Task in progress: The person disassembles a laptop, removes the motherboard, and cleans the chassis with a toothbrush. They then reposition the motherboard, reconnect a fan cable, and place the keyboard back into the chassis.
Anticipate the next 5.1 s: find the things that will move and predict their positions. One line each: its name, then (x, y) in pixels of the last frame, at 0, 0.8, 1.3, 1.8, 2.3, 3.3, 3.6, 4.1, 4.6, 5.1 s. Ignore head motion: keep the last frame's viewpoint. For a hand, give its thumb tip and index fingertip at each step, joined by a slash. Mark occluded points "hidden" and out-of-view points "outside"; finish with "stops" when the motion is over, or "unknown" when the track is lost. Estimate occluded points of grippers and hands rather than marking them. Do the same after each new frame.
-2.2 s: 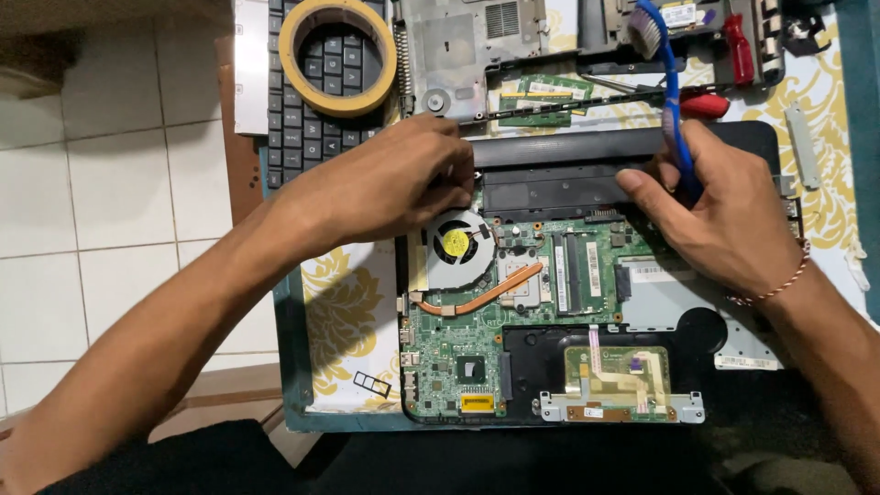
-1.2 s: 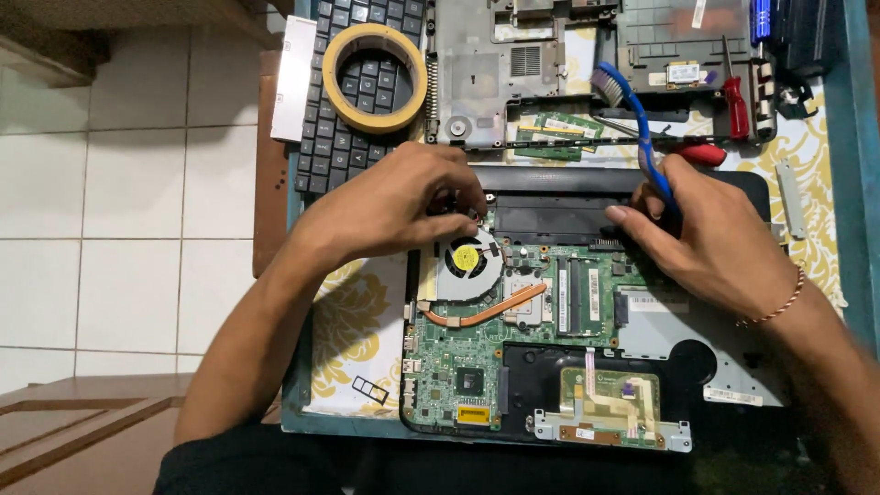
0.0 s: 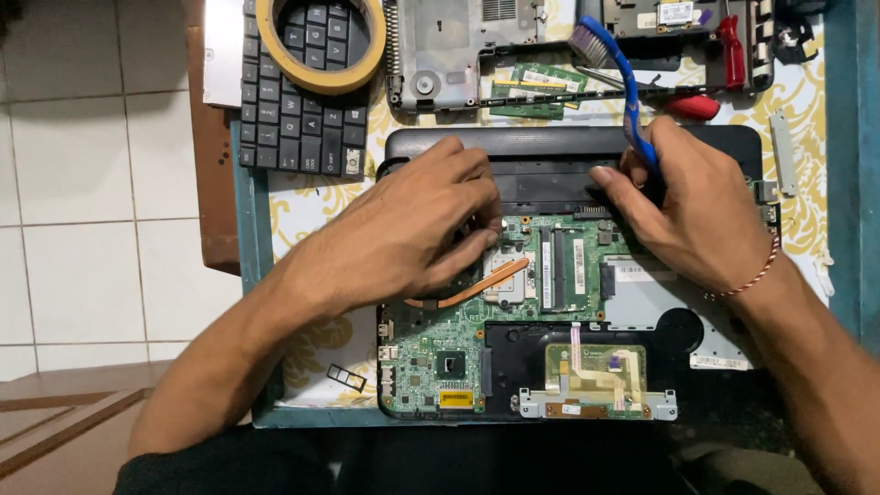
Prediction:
blue toothbrush: (633, 110) (624, 113) (624, 119) (688, 98) (648, 154) (633, 169) stops
gray laptop bottom case: (571, 39) (571, 39) (571, 39) (571, 39) (571, 39) (616, 2) (552, 55) (627, 10) outside outside
small round black plastic piece: (795, 41) (795, 41) (795, 41) (795, 41) (795, 41) (795, 41) (795, 41) (795, 41) (856, 43) (869, 39)
left hand: (490, 238)/(484, 223) (485, 237)/(477, 231) (492, 287)/(497, 233) (491, 239)/(486, 221) (422, 108)/(414, 101) (467, 81)/(463, 57) (454, 46)/(437, 38) (456, 103)/(460, 86) (453, 84)/(452, 73) (447, 90)/(451, 73)
right hand: (600, 178)/(635, 179) (594, 173)/(625, 172) (593, 172)/(624, 169) (660, 137)/(659, 157) (677, 169)/(674, 142) (750, 100)/(759, 39) (799, 56)/(800, 42) (765, 114)/(775, 61) outside (870, 56)/outside

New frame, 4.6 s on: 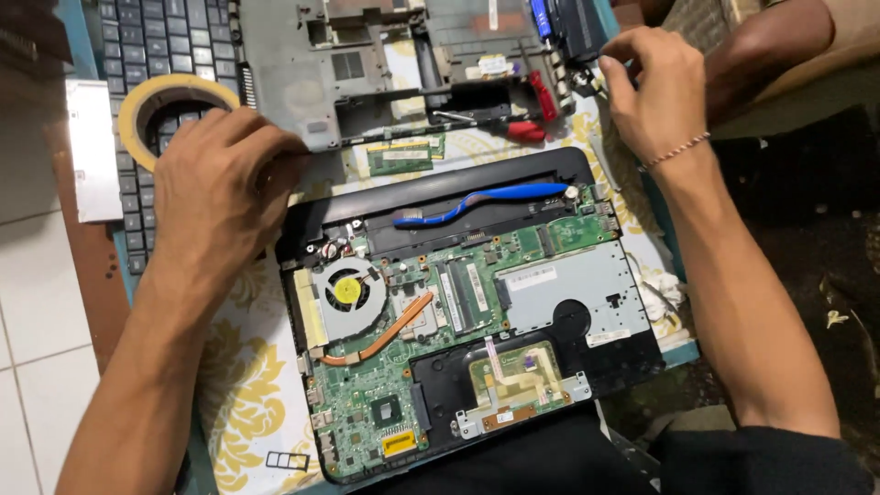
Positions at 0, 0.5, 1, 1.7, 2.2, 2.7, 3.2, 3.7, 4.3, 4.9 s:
gray laptop bottom case: (392, 58) (391, 49) (394, 40) (385, 36) (385, 33) (377, 31) stops
black laptop keyboard: (168, 89) (168, 89) (168, 89) (168, 89) (168, 89) (168, 89) (160, 93) (130, 106) (119, 91) (121, 92)
roll of yellow masking tape: (180, 127) (180, 127) (180, 127) (180, 127) (180, 127) (180, 127) (181, 116) (131, 115) stops
flat silver metal drive: (93, 151) (93, 151) (93, 151) (93, 151) (93, 151) (58, 117) (85, 116) (230, 161) (247, 165) (247, 165)
long black laptop battery: (580, 28) (580, 28) outside outside outside outside stops
left hand: (302, 159)/(298, 151) (300, 165)/(298, 151) (300, 171)/(300, 155) (292, 162)/(291, 146) (292, 166)/(293, 143) (52, 126)/outside (193, 264)/(194, 115) (106, 238)/(103, 130) (146, 253)/(118, 118) (136, 238)/(119, 130)
right hand: (610, 64)/(610, 56) (608, 86)/(633, 83) (554, 12)/(615, 8) outside outside (515, 89)/(541, 63) (462, 204)/(460, 146) (476, 212)/(470, 162) (271, 275)/(257, 232) (191, 304)/(198, 269)

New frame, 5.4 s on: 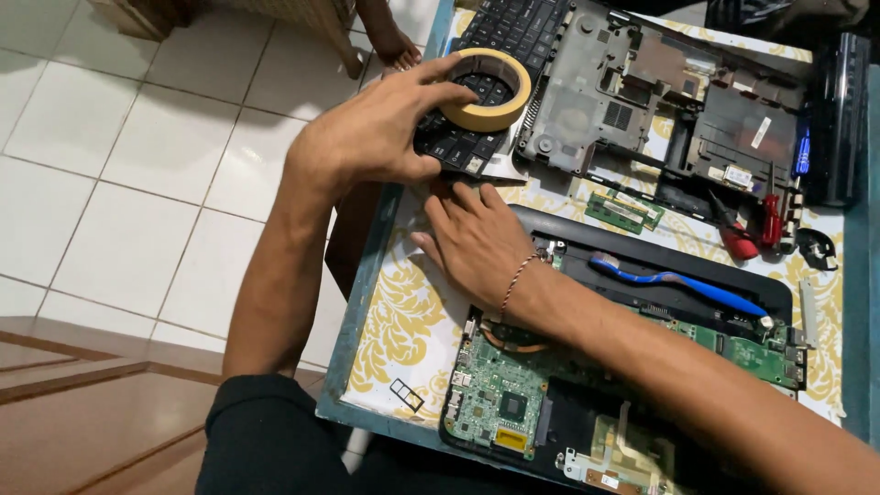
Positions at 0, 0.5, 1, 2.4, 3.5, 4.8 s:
black laptop keyboard: (492, 74) (489, 71) (493, 68) (480, 119) stops
roll of yellow masking tape: (483, 89) (480, 86) (481, 85) (502, 99) stops
black coin cell battery with wires: hidden (449, 185) hidden (645, 233) (617, 285) (648, 264)
left hand: (424, 164)/(464, 93) (417, 170)/(465, 94) (418, 171)/(468, 93) (628, 227)/(644, 218) (610, 278)/(615, 272) (643, 266)/(639, 262)
right hand: (414, 233)/(442, 215) (411, 261)/(428, 239) (438, 245)/(435, 228) (690, 257)/(701, 237) (633, 299)/(635, 285) (669, 281)/(703, 252)

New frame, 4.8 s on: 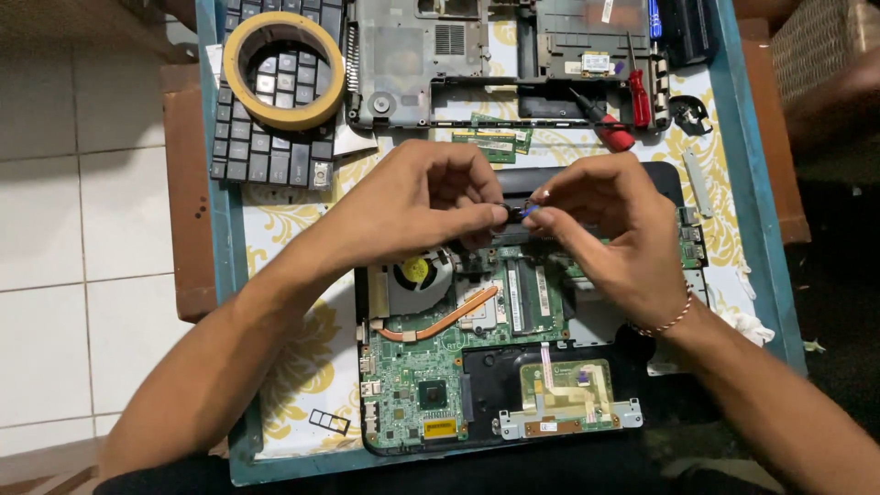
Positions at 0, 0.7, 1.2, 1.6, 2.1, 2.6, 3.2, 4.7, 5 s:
black coin cell battery with wires: (512, 212) (481, 259) (468, 305) (467, 326) (469, 329) (468, 328) (469, 329) (464, 327) (461, 327)
left hand: (498, 224)/(494, 219) (475, 274)/(469, 256) (453, 310)/(455, 321) (452, 337)/(448, 348) (457, 339)/(452, 353) (458, 342)/(449, 352) (459, 344)/(452, 348) (459, 342)/(448, 339) (458, 341)/(447, 336)
right hand: (539, 221)/(561, 178) (501, 264)/(500, 249) (493, 273)/(494, 248) (490, 262)/(491, 252) (483, 282)/(484, 276) (482, 285)/(483, 279) (484, 282)/(484, 277) (484, 325)/(488, 322) (476, 328)/(483, 321)

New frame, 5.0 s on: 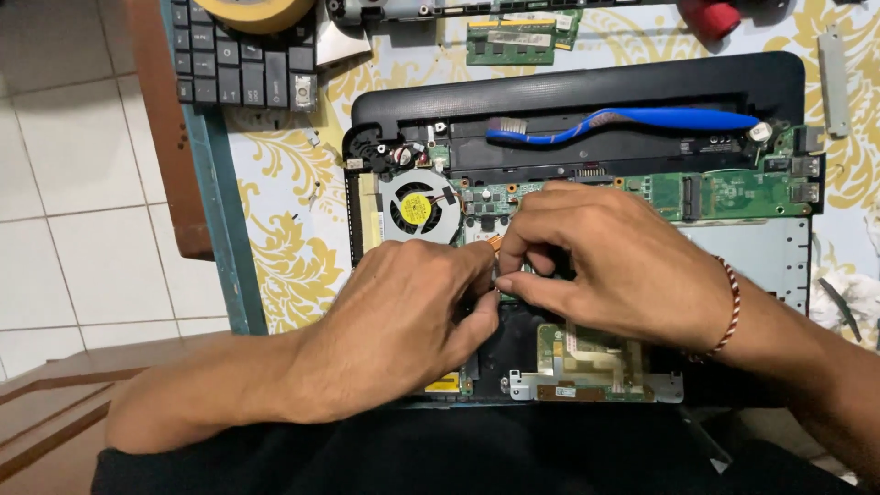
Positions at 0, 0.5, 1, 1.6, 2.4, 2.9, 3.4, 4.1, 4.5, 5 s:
black coin cell battery with wires: (494, 285) (484, 287) (481, 287) (488, 289) (489, 289) (487, 286) (483, 290) (500, 272) (449, 328) (456, 296)
left hand: (484, 306)/(473, 296) (464, 295)/(459, 276) (457, 283)/(453, 271) (461, 282)/(450, 271) (467, 291)/(459, 282) (462, 284)/(460, 276) (459, 287)/(459, 281) (465, 300)/(468, 294) (424, 236)/(427, 222) (426, 289)/(428, 266)
right hand: (513, 283)/(523, 276) (514, 291)/(530, 285) (511, 296)/(526, 285) (512, 298)/(527, 283) (515, 299)/(530, 286) (516, 294)/(528, 283) (517, 295)/(535, 283) (515, 269)/(509, 262) (483, 328)/(461, 312) (482, 306)/(485, 302)

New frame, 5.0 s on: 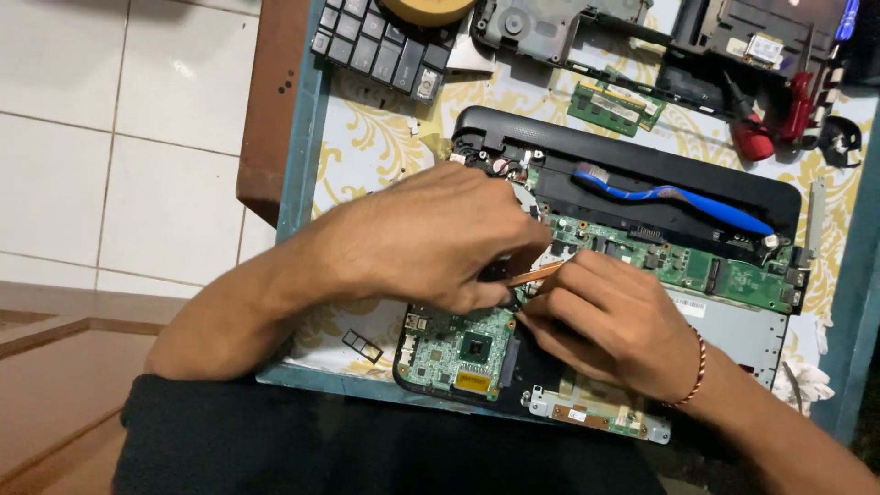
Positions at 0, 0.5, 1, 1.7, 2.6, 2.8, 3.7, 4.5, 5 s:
black coin cell battery with wires: (510, 297) (534, 290) (537, 292) (546, 289) (553, 294) (555, 299) (519, 288) (508, 284) (503, 303)
left hand: (483, 285)/(495, 264) (504, 273)/(512, 260) (507, 279)/(510, 260) (509, 292)/(516, 290) (517, 293)/(514, 289) (527, 293)/(531, 288) (482, 279)/(492, 275) (483, 269)/(494, 247) (488, 279)/(516, 259)
right hand: (527, 313)/(537, 308) (542, 302)/(554, 293) (553, 303)/(564, 291) (556, 302)/(574, 295) (565, 307)/(579, 287) (555, 314)/(578, 286) (560, 303)/(560, 281) (559, 301)/(556, 283) (552, 301)/(556, 280)

